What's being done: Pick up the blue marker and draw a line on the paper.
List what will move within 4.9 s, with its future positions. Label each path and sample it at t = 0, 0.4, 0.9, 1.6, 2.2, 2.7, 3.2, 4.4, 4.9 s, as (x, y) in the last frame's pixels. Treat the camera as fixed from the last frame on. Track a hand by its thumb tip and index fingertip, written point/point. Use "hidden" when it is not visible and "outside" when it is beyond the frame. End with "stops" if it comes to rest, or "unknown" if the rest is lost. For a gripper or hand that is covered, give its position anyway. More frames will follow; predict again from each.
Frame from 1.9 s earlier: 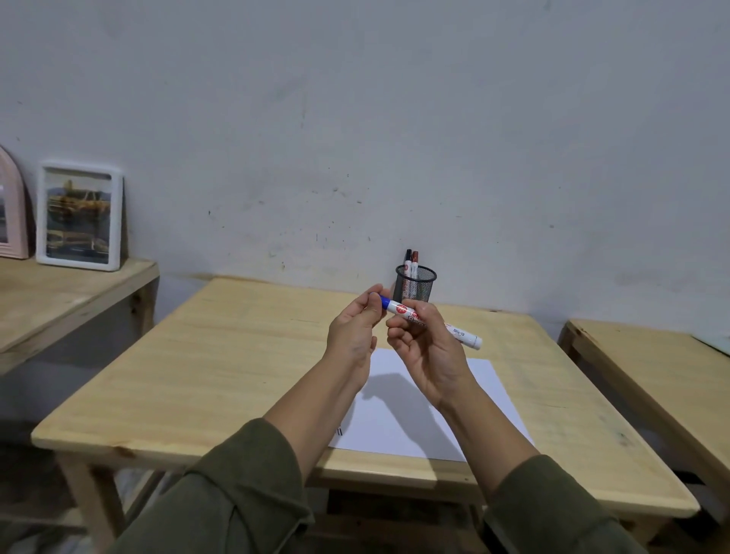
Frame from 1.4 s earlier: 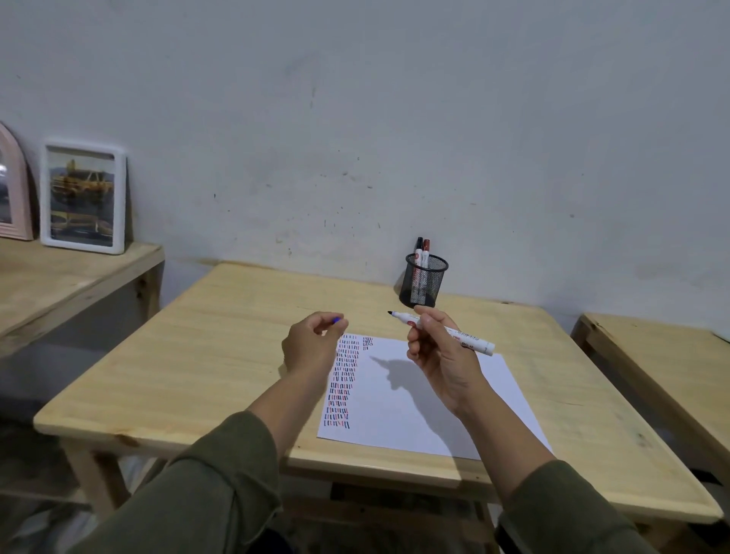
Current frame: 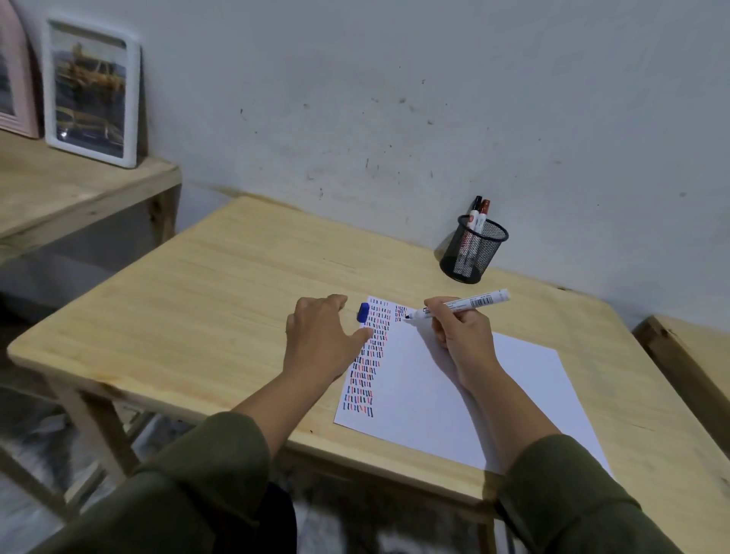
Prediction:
blue marker: (459, 305) (455, 306) (452, 308) (470, 308) (545, 293) (575, 283) (546, 258) (505, 200) (493, 224)
blue marker cap: (363, 312) (363, 312) (363, 312) (365, 310) (445, 256) (480, 242) (461, 232) (517, 176) (499, 204)
left hand: (371, 322)/(341, 288) (372, 322)/(341, 288) (372, 322)/(341, 288) (370, 303)/(372, 292) (441, 241)/(446, 247) (478, 231)/(482, 234) (455, 222)/(469, 220) (489, 222)/(471, 206) (489, 221)/(473, 203)
right hand: (430, 302)/(424, 305) (428, 303)/(421, 307) (426, 304)/(418, 308) (438, 300)/(433, 292) (494, 273)/(480, 264) (510, 255)/(496, 241) (545, 266)/(488, 222) (496, 202)/(516, 165) (486, 227)/(493, 197)

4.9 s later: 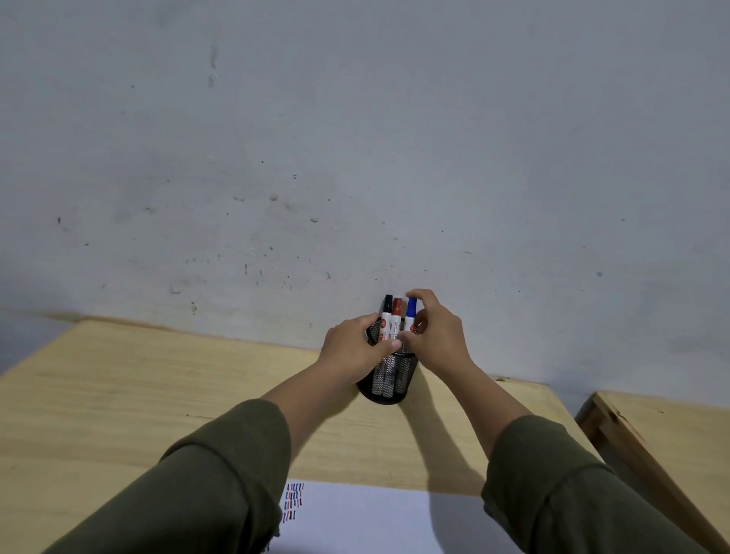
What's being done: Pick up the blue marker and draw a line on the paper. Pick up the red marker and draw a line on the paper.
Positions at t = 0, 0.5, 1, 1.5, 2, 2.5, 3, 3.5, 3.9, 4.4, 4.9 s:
red marker: (392, 344) (392, 343) (405, 342) (437, 346) (419, 539) outside outside outside outside outside (361, 506)
red marker cap: (397, 306) (398, 307) (411, 312) (409, 278) (336, 409) (292, 510) (260, 496) (199, 476) (202, 498) (205, 518) (207, 532)
left hand: (401, 337)/(382, 307) (401, 338)/(384, 308) (402, 340)/(377, 308) (390, 287)/(395, 276) (343, 383)/(347, 412) (274, 468)/(320, 502) (229, 458)/(275, 487) (157, 440)/(190, 480) (184, 512)/(198, 522) (225, 520)/(214, 504) outside/(212, 515)
right hand: (402, 333)/(406, 294) (405, 329)/(398, 291) (404, 323)/(415, 299) (417, 298)/(438, 265) (382, 477)/(348, 440) (429, 519)/outside outside/(276, 533) outside (362, 549)/(351, 532) (358, 514)/(360, 527) (338, 479)/(324, 488)

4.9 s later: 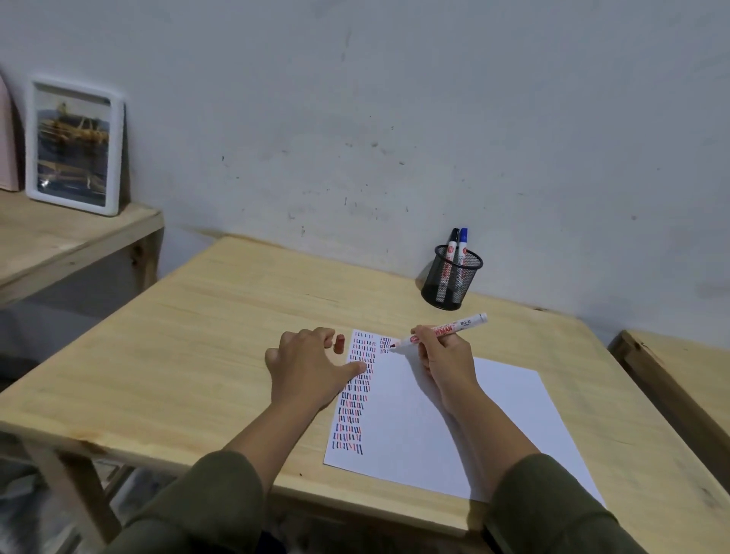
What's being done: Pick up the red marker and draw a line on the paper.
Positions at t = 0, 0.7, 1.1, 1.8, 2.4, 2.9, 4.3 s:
red marker: (439, 331) (433, 334) (438, 334) (491, 301) (521, 299) (533, 294) (494, 216)
red marker cap: (339, 344) (339, 344) (339, 344) (379, 279) (431, 278) (435, 272) (506, 198)
left hand: (366, 357)/(339, 338) (366, 357)/(338, 339) (355, 340)/(340, 324) (373, 270)/(375, 266) (425, 264)/(427, 267) (430, 262)/(431, 264) (454, 246)/(439, 234)
right hand: (419, 328)/(409, 333) (413, 330)/(403, 337) (419, 330)/(410, 335) (441, 292)/(434, 282) (454, 284)/(449, 272) (465, 275)/(452, 268) (489, 228)/(509, 187)

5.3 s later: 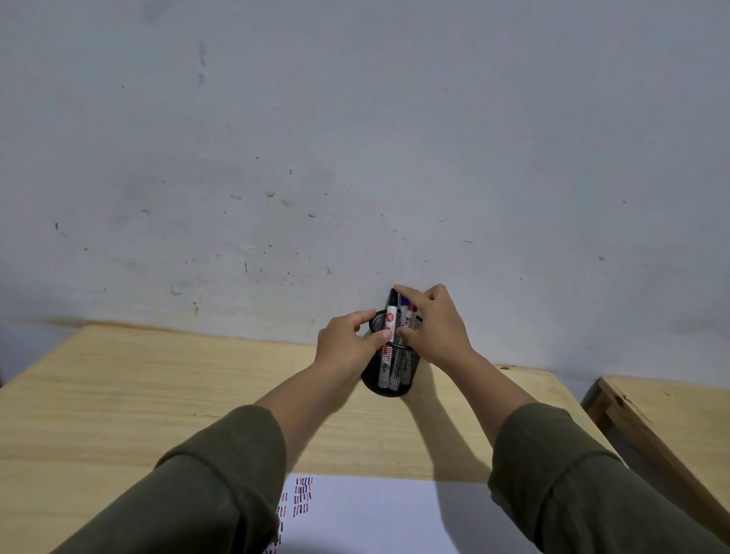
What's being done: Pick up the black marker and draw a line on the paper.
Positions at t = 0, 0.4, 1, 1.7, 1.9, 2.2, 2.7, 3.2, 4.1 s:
red marker cap: (407, 292) (391, 304) stops
black marker: (388, 335) (389, 335) (426, 310) outside outside outside outside outside outside
black marker cap: (394, 297) (393, 301) (438, 244) (350, 427) (356, 460) (373, 521) (314, 502) (176, 464) (222, 516)
left hand: (389, 329)/(374, 307) (389, 329)/(374, 309) (381, 275)/(383, 273) (360, 378)/(363, 396) (356, 420)/(361, 418) (361, 456)/(382, 498) (295, 448)/(321, 493) (174, 414)/(178, 460) (243, 540)/(198, 477)
right hand: (398, 325)/(396, 281) (389, 314)/(392, 287) (433, 263)/(464, 237) (400, 500)/(368, 462) outside/(386, 513) (517, 520)/outside outside (379, 552)/outside (363, 495)/(360, 500)

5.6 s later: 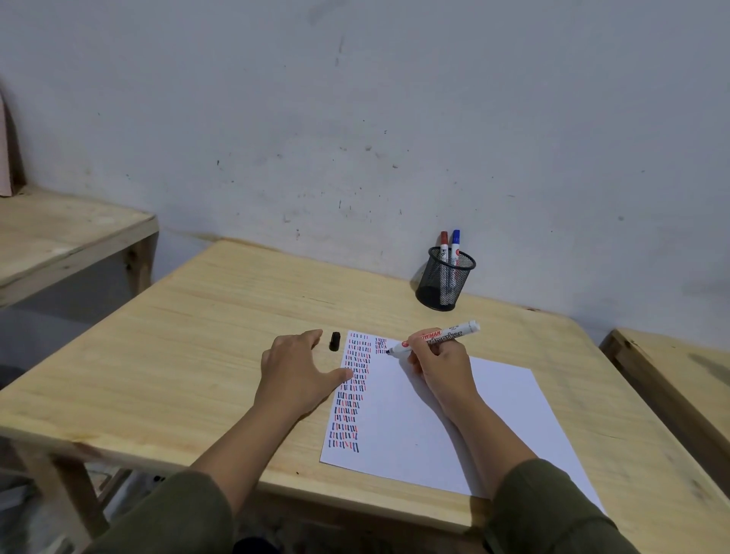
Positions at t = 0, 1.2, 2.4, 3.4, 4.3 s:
black marker: (433, 339) (481, 297) (498, 297) (493, 231) (454, 265)
black marker cap: (334, 340) (399, 271) (431, 272) (514, 193) (459, 239)
left hand: (354, 365)/(318, 322) (395, 256)/(395, 260) (428, 263)/(429, 260) (457, 229)/(442, 220) (455, 260)/(441, 244)
right hand: (414, 339)/(404, 348) (452, 285)/(440, 278) (470, 279)/(451, 271) (498, 221)/(525, 179) (455, 256)/(457, 228)

